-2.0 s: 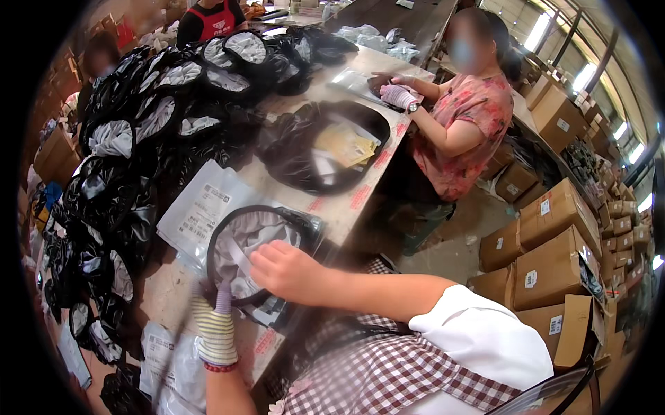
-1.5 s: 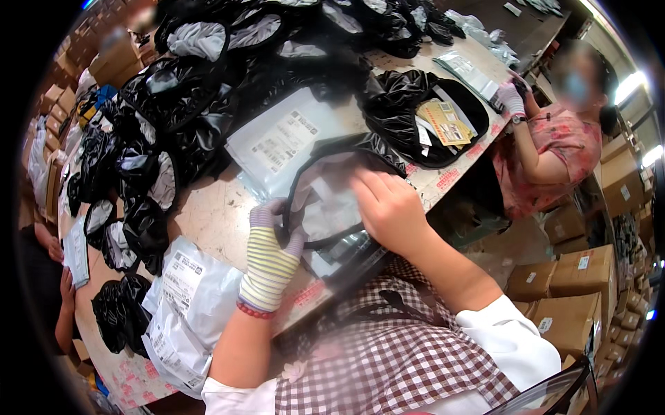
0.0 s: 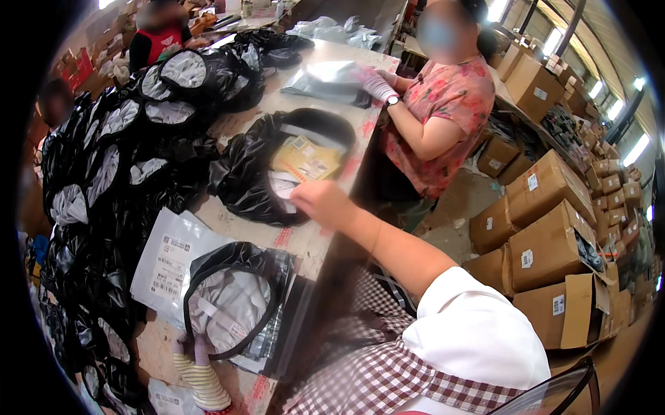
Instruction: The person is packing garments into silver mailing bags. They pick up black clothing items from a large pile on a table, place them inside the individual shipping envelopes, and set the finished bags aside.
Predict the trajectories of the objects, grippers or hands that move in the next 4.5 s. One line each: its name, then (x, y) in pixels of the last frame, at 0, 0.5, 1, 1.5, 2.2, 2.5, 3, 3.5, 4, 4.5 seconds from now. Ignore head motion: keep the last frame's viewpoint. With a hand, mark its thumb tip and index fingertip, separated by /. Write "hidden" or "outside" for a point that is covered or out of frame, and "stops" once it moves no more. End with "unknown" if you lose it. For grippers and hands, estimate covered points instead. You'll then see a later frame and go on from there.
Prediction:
black cap with grey lining: (233, 299) (236, 297) (227, 299) (224, 302) (211, 321) (207, 331) (221, 317) (219, 310) (250, 335) (247, 319)
yellow card with white slip: hidden (303, 161) (308, 157) (287, 173) (228, 284) (223, 291) (223, 300) (224, 291) (242, 316) hidden
silver mailing bag: (182, 268) (182, 268) (182, 268) (182, 268) (182, 268) (182, 268) (182, 268) (182, 268) (182, 268) (203, 274)
left hand: (198, 339)/(192, 335) (202, 338)/(196, 332) (194, 335)/(187, 328) (204, 328)/(183, 321) (183, 342)/(178, 333) (176, 340)/(171, 328) (256, 338)/(244, 313) (220, 344)/(198, 317) (231, 337)/(229, 334) (224, 336)/(205, 330)
right hand: (294, 203)/(293, 195) (341, 172)/(326, 163) (333, 180)/(322, 172) (308, 170)/(304, 165) (244, 315)/(222, 294) (246, 320)/(221, 299) (268, 325)/(252, 321) (257, 335)/(219, 300) (299, 339)/(274, 343) (263, 328)/(246, 309)

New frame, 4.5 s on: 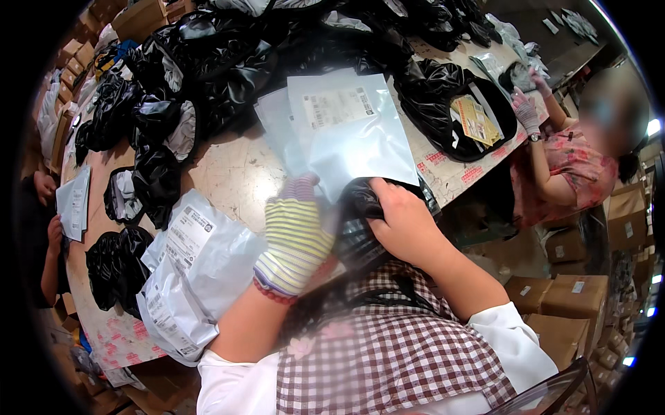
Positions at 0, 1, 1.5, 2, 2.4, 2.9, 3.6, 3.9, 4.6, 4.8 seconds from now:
silver mailing bag: (348, 135) (374, 153) (372, 159) (373, 157) (373, 151) (371, 149) (368, 152) (521, 28) hidden hidden
left hand: (327, 201)/(316, 182) (328, 218)/(325, 202) (319, 225)/(322, 207) (317, 202)/(323, 184) (326, 242)/(343, 204) (340, 221)/(339, 188) (321, 186)/(311, 167) (313, 186)/(298, 152) (336, 198)/(320, 154) (340, 198)/(322, 155)
right hand: (371, 218)/(367, 192) (367, 231)/(367, 218) (428, 275)/(429, 267) (427, 216)/(418, 207) (425, 203)/(419, 193) (415, 167)/(406, 175) (407, 165)/(418, 161) (575, 48)/(566, 43) (362, 89)/(368, 85) (337, 64)/(347, 44)

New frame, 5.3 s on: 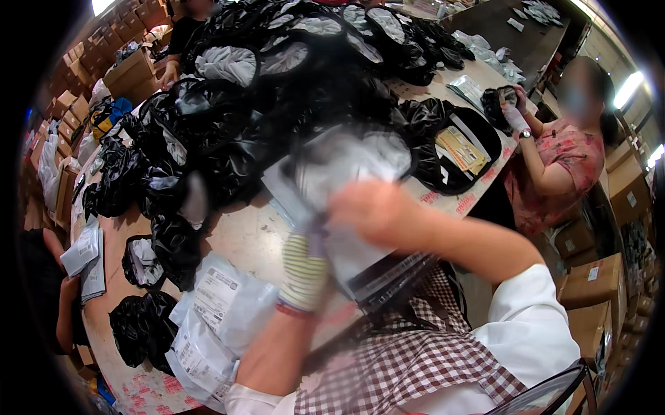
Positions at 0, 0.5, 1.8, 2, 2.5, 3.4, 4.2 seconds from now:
black cap with grey lining: (348, 166) (364, 221) (358, 213) (356, 218) (351, 218) (367, 212) (336, 235)
yellow card with white slip: hidden hidden hidden hidden (464, 143) (456, 150) (363, 210)
left hand: (320, 223)/(324, 213) (338, 237)/(320, 218) (320, 245)/(320, 235) (318, 245)/(315, 243) (313, 248)/(310, 233) (310, 234)/(309, 205) (320, 250)/(308, 242)
right hand: (345, 225)/(338, 219) (361, 262)/(347, 253) (435, 166)/(429, 156) (439, 172)/(435, 162) (466, 164)/(462, 147) (461, 173)/(462, 172) (376, 252)/(374, 241)

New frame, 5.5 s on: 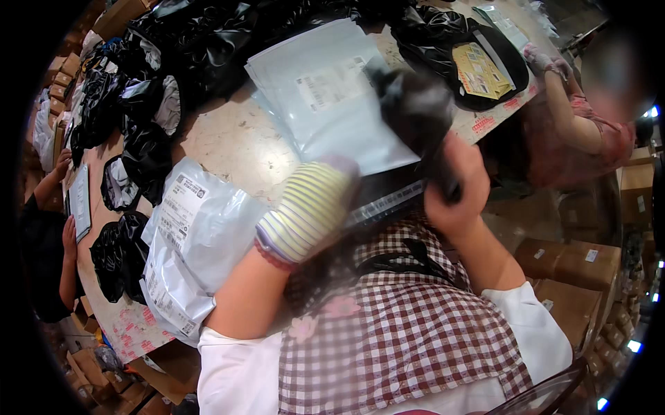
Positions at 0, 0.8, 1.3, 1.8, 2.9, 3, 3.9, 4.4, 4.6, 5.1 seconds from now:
silver mailing bag: (338, 104) (331, 89) (362, 107) (371, 111) (353, 95) (352, 97) (435, 6) hidden hidden hidden
black cap with grey lining: hidden hidden hidden hidden hidden hidden hidden outside outside (375, 91)
left hand: (353, 190)/(348, 180) (343, 183)/(340, 174) (341, 188)/(334, 184) (331, 190)/(333, 181) (306, 135)/(307, 130) (304, 128)/(303, 125) (323, 145)/(320, 130) (347, 174)/(330, 124) (354, 170)/(336, 120) (312, 128)/(288, 93)
right hand: (425, 168)/(427, 139) (353, 132)/(356, 115) (357, 167)/(356, 139) (360, 216)/(362, 207) (413, 110)/(418, 128) (409, 116)/(416, 126) outside (387, 22)/(389, 4) (385, 16)/(390, 3) (431, 61)/(422, 28)

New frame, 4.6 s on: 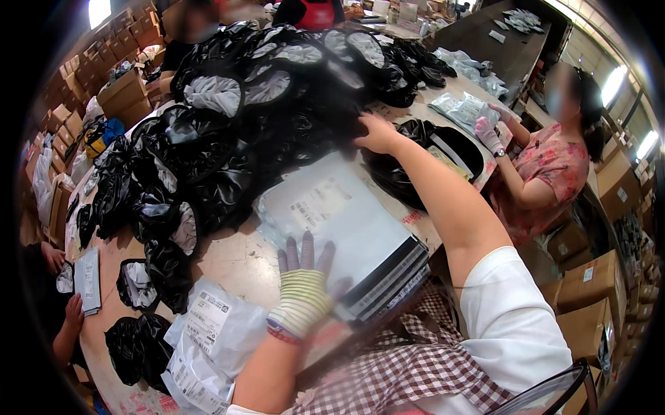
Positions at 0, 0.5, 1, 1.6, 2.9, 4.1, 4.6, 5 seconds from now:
black cap with grey lining: (338, 124) (355, 229) (361, 248) (362, 244) (333, 262) (322, 260) (335, 264) (335, 247)
yellow card with white slip: hidden hidden hidden hidden (417, 170) (346, 248) (347, 234) (355, 227)
left hand: (347, 283)/(327, 244) (311, 259)/(289, 229) (313, 279)/(314, 266) (318, 272)/(321, 248) (285, 268)/(287, 241) (325, 279)/(321, 266) (334, 276)/(338, 261) (341, 293)/(321, 256)
right hand: (356, 140)/(358, 126) (393, 193)/(384, 166) (361, 271)/(359, 259) (345, 284)/(337, 265) (418, 205)/(414, 189) (353, 293)/(339, 274) (339, 320)/(343, 255) (348, 290)/(349, 244)

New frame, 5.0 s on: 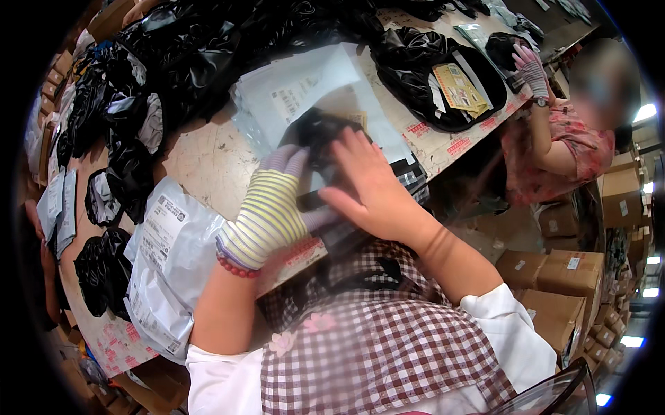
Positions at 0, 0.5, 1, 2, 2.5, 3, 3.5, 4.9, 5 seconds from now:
black cap with grey lining: (322, 145) (352, 159) (351, 160) hidden hidden hidden hidden hidden hidden
silver mailing bag: (317, 99) (343, 107) (345, 112) (333, 116) (332, 119) (331, 121) (325, 126) (320, 112) (321, 111)
left hand: (322, 204)/(304, 155) (319, 173)/(318, 165) (305, 164)/(297, 144) (323, 198)/(320, 192) (314, 198)/(310, 189) (303, 202)/(310, 180) (289, 196)/(303, 173) (309, 180)/(301, 147) (321, 197)/(318, 152)
right hand: (331, 202)/(341, 145) (389, 190)/(375, 164) (359, 156)/(357, 148) (314, 125)/(320, 114) (341, 215)/(337, 206) (475, 201)/(477, 193) (403, 173)/(391, 164) (376, 123)/(380, 129) (377, 126)/(380, 128)

